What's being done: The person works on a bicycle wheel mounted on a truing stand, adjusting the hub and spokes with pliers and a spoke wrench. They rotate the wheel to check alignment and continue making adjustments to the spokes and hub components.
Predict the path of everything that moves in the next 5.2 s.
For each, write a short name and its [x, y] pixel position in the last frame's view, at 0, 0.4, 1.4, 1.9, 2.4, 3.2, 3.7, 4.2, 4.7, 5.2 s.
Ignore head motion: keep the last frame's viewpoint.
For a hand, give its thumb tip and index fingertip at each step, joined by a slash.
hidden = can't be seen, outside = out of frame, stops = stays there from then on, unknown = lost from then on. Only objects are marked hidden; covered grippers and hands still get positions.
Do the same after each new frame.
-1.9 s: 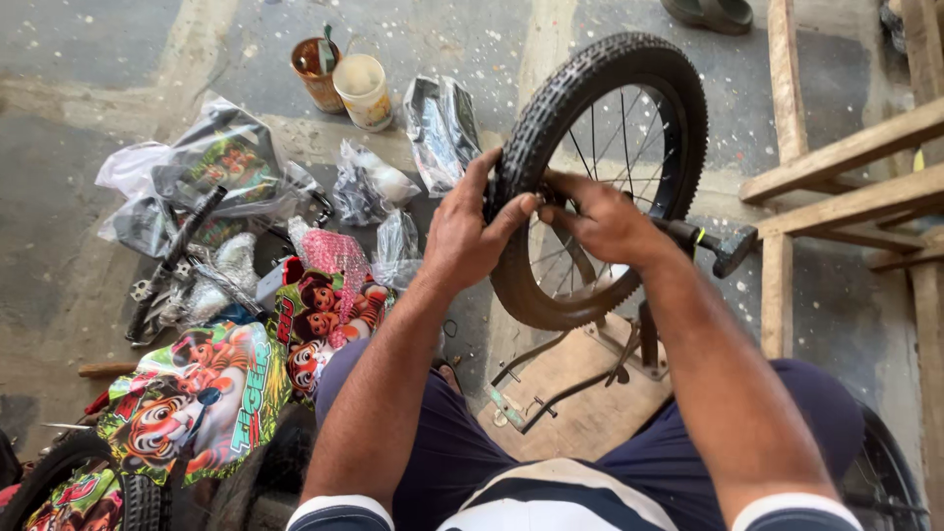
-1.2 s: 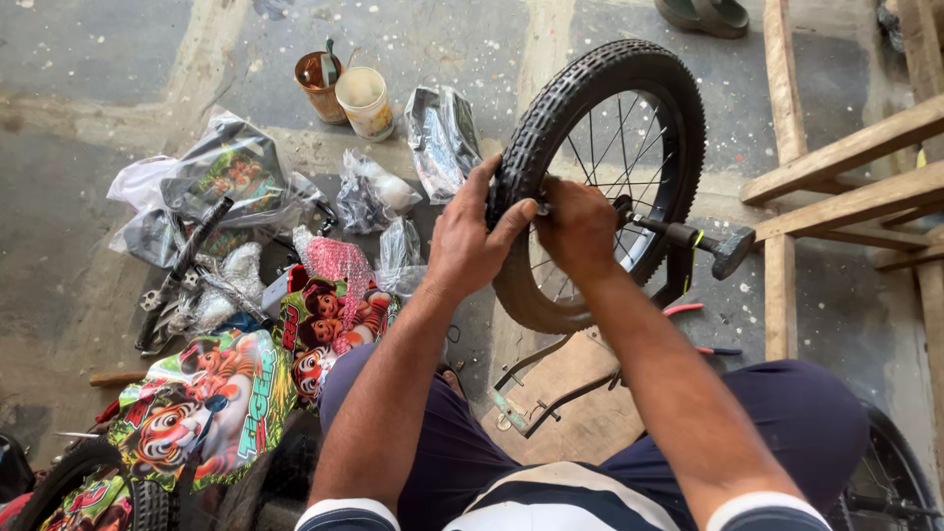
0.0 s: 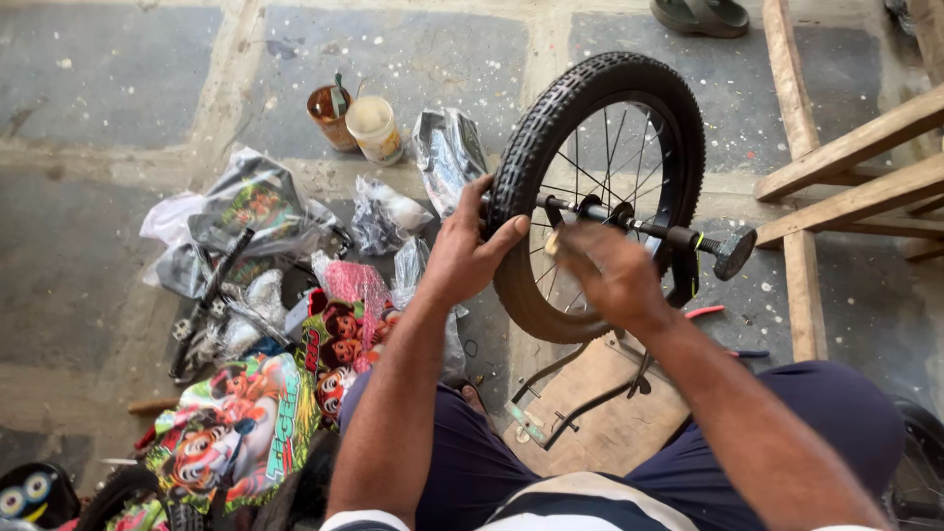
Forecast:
small round metal spoke wrench: [553, 243] [541, 223] hidden hidden [554, 208] [545, 212] [541, 214] [549, 220] [550, 216] [545, 236]
left hand: [523, 219]/[490, 174] [518, 214]/[488, 189] [518, 216]/[488, 191] [524, 199]/[496, 156] [525, 246]/[492, 179] [521, 246]/[486, 182] [522, 248]/[487, 183] [523, 246]/[487, 182] [528, 246]/[492, 182] [538, 203]/[500, 156]
right hand: [558, 257]/[560, 236] [538, 218]/[528, 210] [537, 230]/[521, 225] [537, 274]/[534, 250] [555, 227]/[559, 208] [538, 230]/[553, 204] [543, 217]/[543, 203] [532, 227]/[547, 202] [541, 231]/[532, 196] [549, 245]/[549, 234]

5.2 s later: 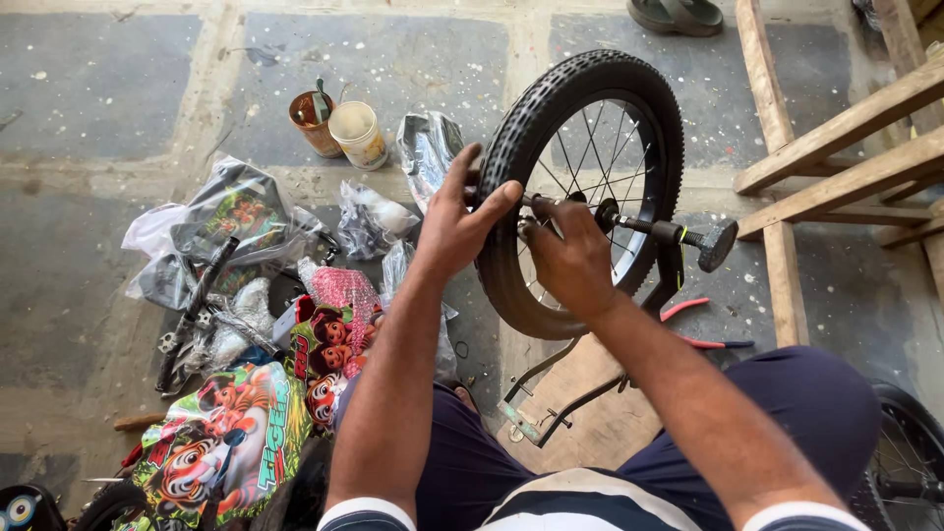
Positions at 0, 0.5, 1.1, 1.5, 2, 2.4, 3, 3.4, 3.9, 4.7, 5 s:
small round metal spoke wrench: [527, 226] [554, 210] [530, 215] [536, 212] [536, 214] [536, 215] [537, 226] [537, 234] [529, 213] stops
left hand: [518, 193]/[478, 146] [515, 224]/[473, 169] [514, 238]/[472, 181] [520, 241]/[476, 183] [519, 239]/[477, 184] [520, 242]/[478, 184] [513, 218]/[476, 169] [516, 238]/[482, 173] stops
right hand: [531, 235]/[530, 224] [574, 215]/[559, 193] [528, 193]/[520, 205] [528, 220]/[532, 197] [526, 234]/[527, 198] [529, 211]/[537, 212] [521, 244]/[513, 223] [543, 245]/[541, 223] [531, 215]/[525, 207] [530, 233]/[529, 209] [533, 224]/[534, 204]

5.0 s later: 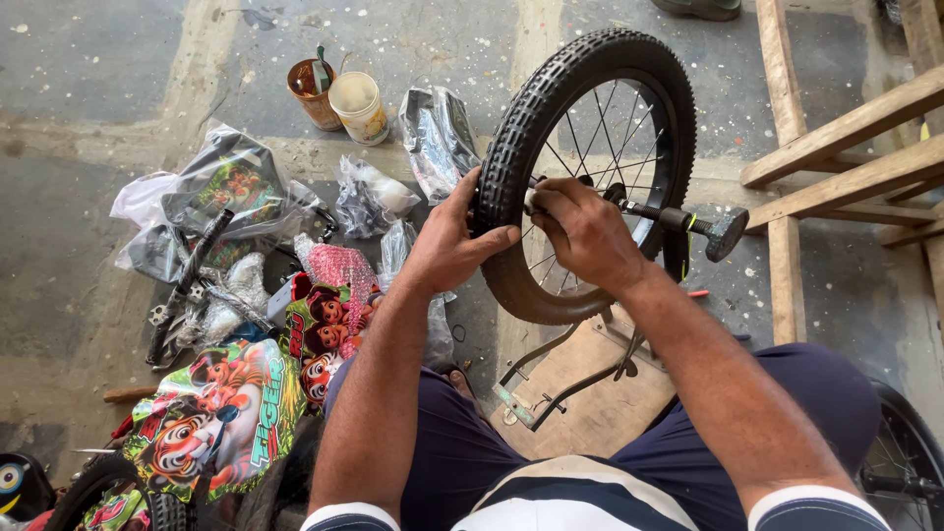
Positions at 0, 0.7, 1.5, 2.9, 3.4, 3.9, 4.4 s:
small round metal spoke wrench: [533, 201] [531, 210] [533, 215] [525, 226] [518, 216] [518, 232] [512, 232]
right hand: [536, 218]/[538, 198] [525, 236]/[528, 206] [534, 217]/[541, 199] [527, 218]/[516, 207] [517, 239]/[518, 218] [511, 240]/[518, 220] [510, 241]/[504, 221]

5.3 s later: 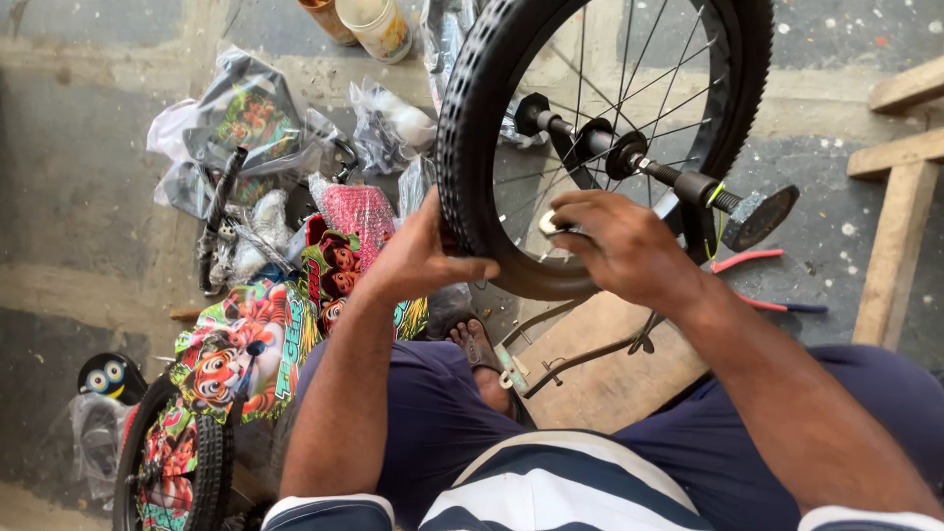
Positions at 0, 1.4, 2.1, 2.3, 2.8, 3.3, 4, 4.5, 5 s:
black spoked bicycle wheel: [605, 118] [594, 139] [582, 124] [583, 117] [591, 104] [564, 151] [570, 115] [574, 134] [574, 145]
small round metal spoke wrench: [550, 224] [575, 216] [553, 180] [555, 180] [567, 200] [575, 249] [579, 233] [516, 189] [522, 195]
left hand: [494, 269]/[475, 201] [472, 255]/[463, 185] [456, 216]/[434, 142] [455, 213]/[435, 141] [471, 223]/[436, 124] [470, 250]/[433, 134] [475, 246]/[440, 116] [483, 249]/[445, 128] [488, 253]/[449, 134]
right hand: [558, 243]/[560, 219] [580, 227]/[581, 208] [554, 185]/[557, 166] [554, 187]/[557, 167] [571, 214]/[573, 193] [578, 260]/[580, 248] [584, 251]/[597, 235] [517, 207]/[515, 189] [532, 198]/[518, 185]

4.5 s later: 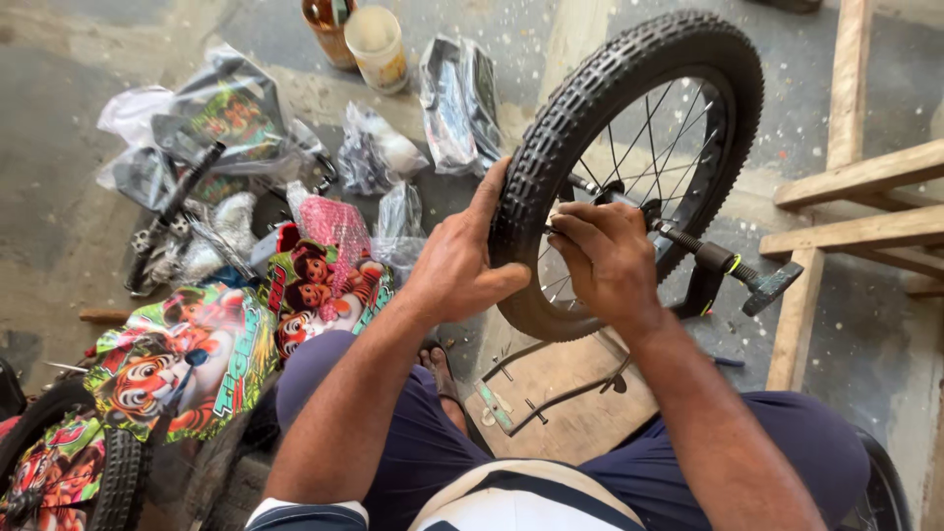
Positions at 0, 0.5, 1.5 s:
left hand: [515, 273]/[498, 149] [519, 277]/[499, 155] [547, 245]/[497, 147]
right hand: [553, 236]/[558, 219] [569, 229]/[556, 215] [550, 220]/[550, 197]

